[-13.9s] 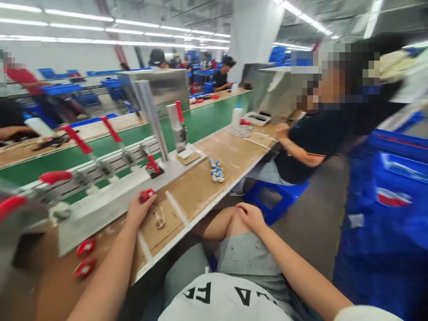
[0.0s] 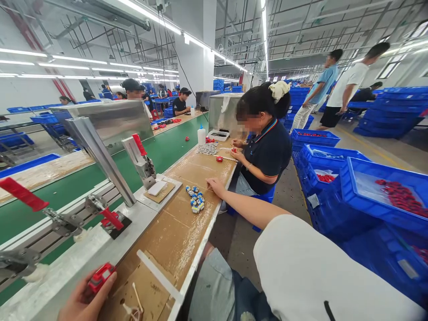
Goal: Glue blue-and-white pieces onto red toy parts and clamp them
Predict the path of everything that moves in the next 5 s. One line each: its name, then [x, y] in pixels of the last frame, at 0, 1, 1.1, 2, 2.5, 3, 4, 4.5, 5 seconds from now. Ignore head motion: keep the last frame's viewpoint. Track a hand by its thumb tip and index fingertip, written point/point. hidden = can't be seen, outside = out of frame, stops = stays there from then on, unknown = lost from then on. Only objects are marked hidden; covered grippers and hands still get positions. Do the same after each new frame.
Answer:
red toy part: [101, 277] [106, 278] [106, 276] [105, 281] [107, 282] [116, 281] [116, 281] [116, 281] [110, 280]
cotton swab: [130, 312] [130, 312] [130, 312] [146, 312] [128, 318] [114, 269] [117, 265] [111, 269] [114, 285]
left hand: [114, 272]/[107, 269] [116, 273]/[115, 267] [117, 272]/[113, 266] [117, 278]/[111, 270] [119, 279]/[114, 269] [125, 281]/[121, 269] [125, 279]/[121, 270] [126, 278]/[121, 270] [123, 277]/[117, 269]

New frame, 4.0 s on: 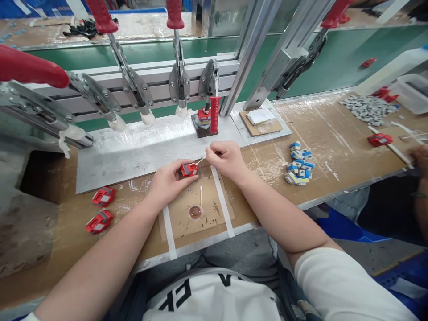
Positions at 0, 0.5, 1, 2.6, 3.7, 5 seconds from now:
red toy part: [189, 169] [190, 170] [186, 166] [171, 156] [180, 163] [194, 150]
cotton swab: [200, 160] [198, 161] [202, 181] [198, 213] stops
blue-and-white toy piece: hidden hidden hidden [201, 139] [197, 148] [186, 145]
left hand: [198, 176]/[194, 164] [199, 176]/[195, 164] [198, 173]/[193, 161] [182, 156]/[172, 148] [176, 156]/[184, 153] [203, 160]/[191, 140]
right hand: [207, 151]/[220, 159] [204, 151]/[218, 161] [204, 167]/[222, 174] [196, 148]/[189, 131] [198, 157]/[193, 145] [194, 151]/[194, 141]

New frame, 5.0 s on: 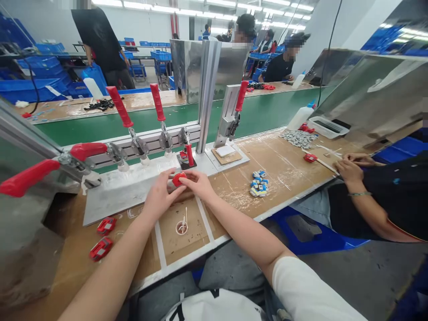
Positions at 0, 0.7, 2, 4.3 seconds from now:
red toy part: [179, 179] [229, 147] stops
red-handled press lever: [241, 95] [241, 95] [248, 140] [239, 143]
assembled red toy part: [183, 157] [183, 157] [183, 157] [169, 157]
left hand: [184, 185]/[177, 173] [229, 153]/[226, 149] [229, 149]/[225, 146] [182, 154]/[177, 152]
right hand: [179, 180]/[180, 174] [248, 116]/[250, 115] [248, 143]/[245, 136] [208, 177]/[205, 171]

